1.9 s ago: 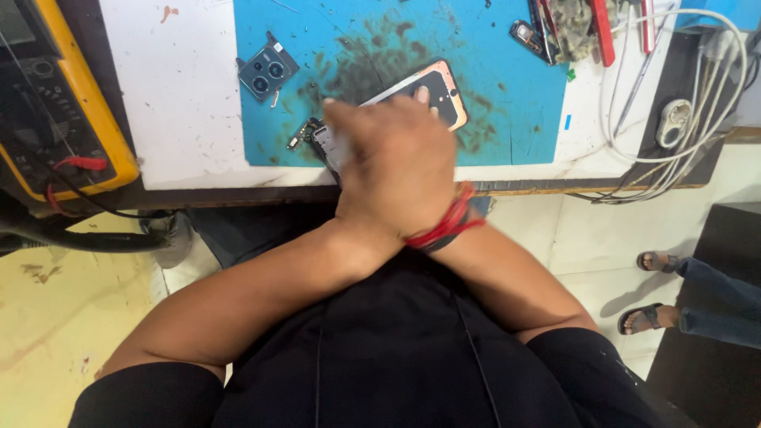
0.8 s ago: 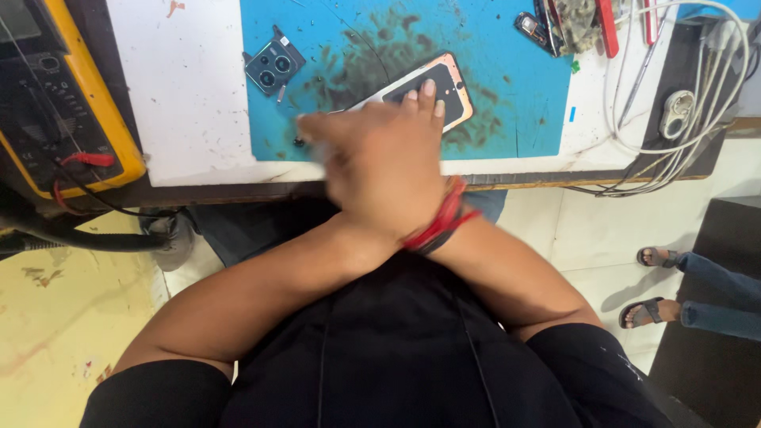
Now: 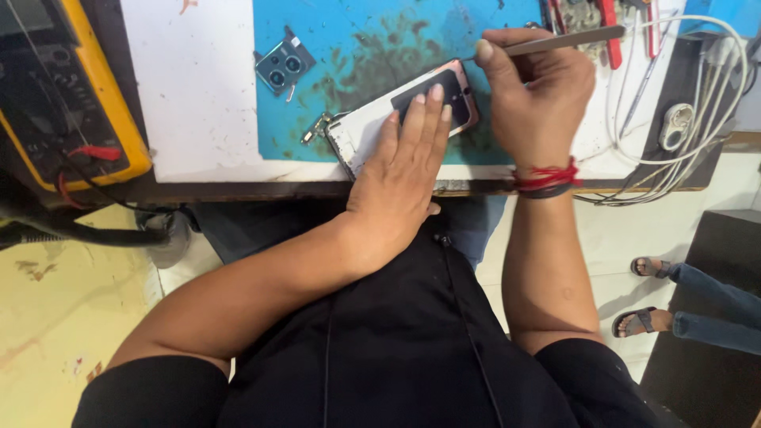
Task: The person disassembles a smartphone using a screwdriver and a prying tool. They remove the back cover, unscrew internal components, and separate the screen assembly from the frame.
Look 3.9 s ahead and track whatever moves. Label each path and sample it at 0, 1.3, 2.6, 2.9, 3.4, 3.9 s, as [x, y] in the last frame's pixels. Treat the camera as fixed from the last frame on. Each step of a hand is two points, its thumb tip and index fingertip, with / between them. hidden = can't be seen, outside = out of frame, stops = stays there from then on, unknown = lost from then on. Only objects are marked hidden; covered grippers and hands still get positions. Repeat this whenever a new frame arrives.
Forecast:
metal tweezers: [549, 44] hidden [545, 112] [515, 131] [495, 137] [500, 116]
left hand: [431, 203]/[438, 117] [446, 178]/[451, 109] [436, 197]/[440, 103] [428, 161]/[439, 99] [413, 155]/[437, 103] [416, 156]/[437, 101]
right hand: [469, 36]/[467, 32] [407, 95]/[385, 67] [504, 82]/[515, 66] [488, 98]/[494, 83] [474, 100]/[478, 86] [475, 86]/[479, 73]

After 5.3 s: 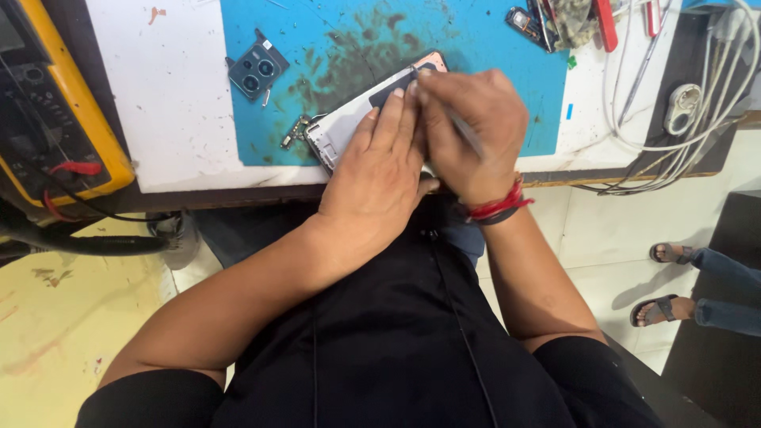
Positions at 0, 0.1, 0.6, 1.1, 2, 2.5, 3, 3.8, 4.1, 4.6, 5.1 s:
smartphone frame with white plate and black patch: [378, 109] [378, 115] [376, 106] [380, 107] [386, 110] [388, 115] [384, 100] [378, 77] [374, 84] stops
metal tweezers: [458, 122] [478, 110] [412, 138] [396, 142] [477, 161] [505, 134] [543, 142] [483, 151] [486, 161] stops
left hand: [430, 180]/[417, 107] [437, 192]/[418, 107] [429, 185]/[420, 108] [417, 172]/[427, 108] [408, 167]/[408, 139] [379, 166]/[355, 82] unknown
right hand: [430, 91]/[428, 75] [437, 78]/[434, 60] [391, 117]/[380, 91] [374, 118]/[366, 97] [453, 159]/[448, 146] [464, 110]/[473, 82] [514, 129]/[532, 96] [458, 134]/[467, 107] [457, 128]/[460, 113] [458, 129]/[458, 113] [448, 114]/[448, 95]

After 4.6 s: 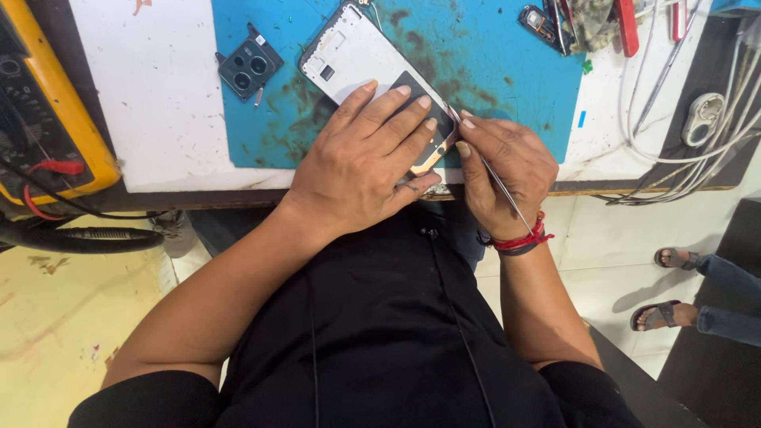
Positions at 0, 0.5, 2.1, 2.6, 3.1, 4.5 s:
metal tweezers: [491, 170] [493, 173] [574, 272] outside hidden [452, 93]
left hand: [436, 179]/[428, 125] [436, 178]/[430, 124] outside outside unknown
right hand: [464, 137]/[465, 122] [454, 123]/[455, 105] [527, 244]/[524, 230] [652, 193]/[664, 165] [604, 327]/[554, 287] [413, 87]/[420, 52]

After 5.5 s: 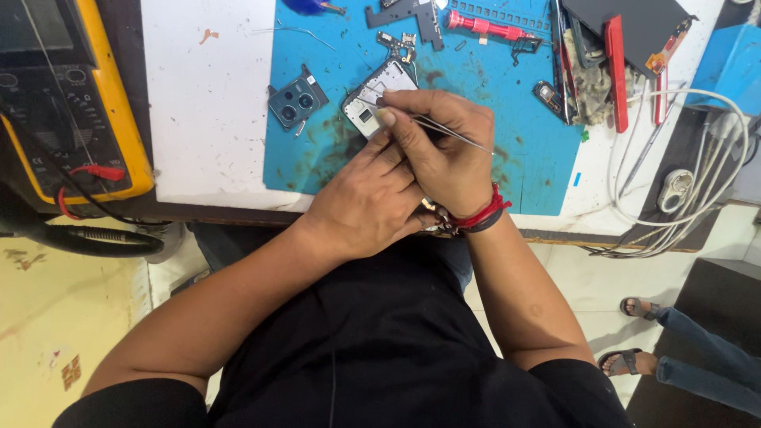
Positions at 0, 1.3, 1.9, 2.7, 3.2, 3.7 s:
smartphone frame with white plate and black patch: [392, 119] [401, 125] [391, 87] [402, 108] [415, 132] [407, 124]
metal tweezers: [434, 125] [458, 113] [390, 143] [359, 186] [480, 86] [454, 107]
left hand: [438, 223]/[436, 166] [431, 218]/[434, 170] [429, 214]/[436, 174] [427, 207]/[439, 173] [443, 224]/[439, 162] [439, 222]/[438, 165]
right hand: [389, 113]/[392, 94] [419, 85]/[426, 72] [375, 125]/[368, 98] [361, 164]/[336, 127] [425, 68]/[426, 50] [404, 89]/[404, 72]

